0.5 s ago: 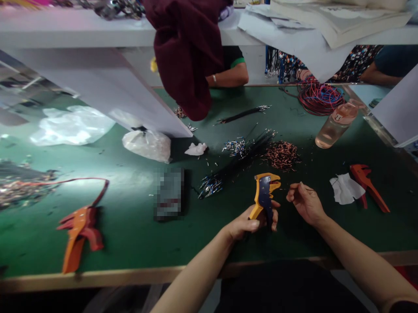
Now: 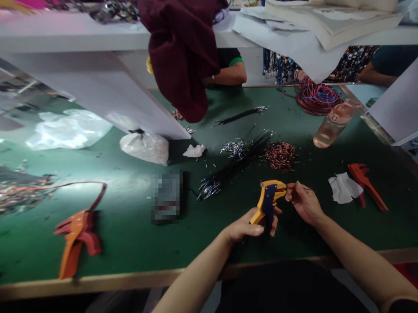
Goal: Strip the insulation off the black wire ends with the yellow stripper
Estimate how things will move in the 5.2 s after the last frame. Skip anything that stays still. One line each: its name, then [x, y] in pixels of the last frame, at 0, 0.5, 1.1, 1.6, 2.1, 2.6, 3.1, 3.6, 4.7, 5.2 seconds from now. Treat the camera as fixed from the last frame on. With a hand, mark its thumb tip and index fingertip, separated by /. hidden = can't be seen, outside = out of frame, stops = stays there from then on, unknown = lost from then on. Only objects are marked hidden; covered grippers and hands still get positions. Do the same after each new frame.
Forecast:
yellow and navy wire stripper: [268, 201] [267, 202] [267, 203] [263, 198] [259, 194] [254, 189] [259, 191] [239, 183] [255, 189] [255, 191]
single black wire: [298, 185] [298, 185] [298, 186] [299, 187] [299, 191] [298, 196] [299, 192] [283, 189] [291, 202] [291, 202]
left hand: [261, 233]/[280, 214] [263, 235]/[279, 215] [267, 231]/[277, 216] [266, 223]/[273, 211] unknown
right hand: [296, 182]/[288, 187] [296, 183]/[288, 189] [295, 183]/[287, 189] [296, 183]/[288, 186] [289, 188]/[282, 189] [281, 197]/[280, 199] [285, 192]/[284, 194] [269, 191]/[266, 191] [274, 198]/[270, 200] [274, 198]/[270, 201]

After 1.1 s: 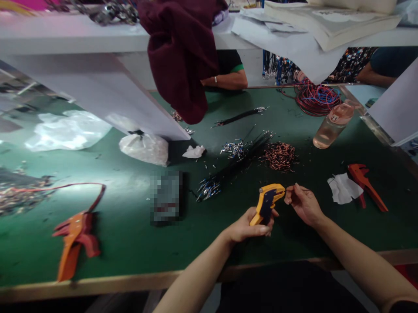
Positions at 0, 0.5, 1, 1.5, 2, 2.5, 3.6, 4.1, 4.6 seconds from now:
yellow and navy wire stripper: [266, 204] [263, 199] [258, 195] [254, 190] [259, 192] [239, 184] [255, 190] stops
single black wire: [298, 187] [299, 188] [299, 192] [298, 197] [299, 193] [283, 190] [291, 204] stops
right hand: [295, 184]/[287, 190] [296, 184]/[287, 187] [289, 189]/[282, 190] [281, 198]/[280, 200] [285, 193]/[284, 195] [269, 192]/[265, 193] [274, 199]/[270, 201] stops

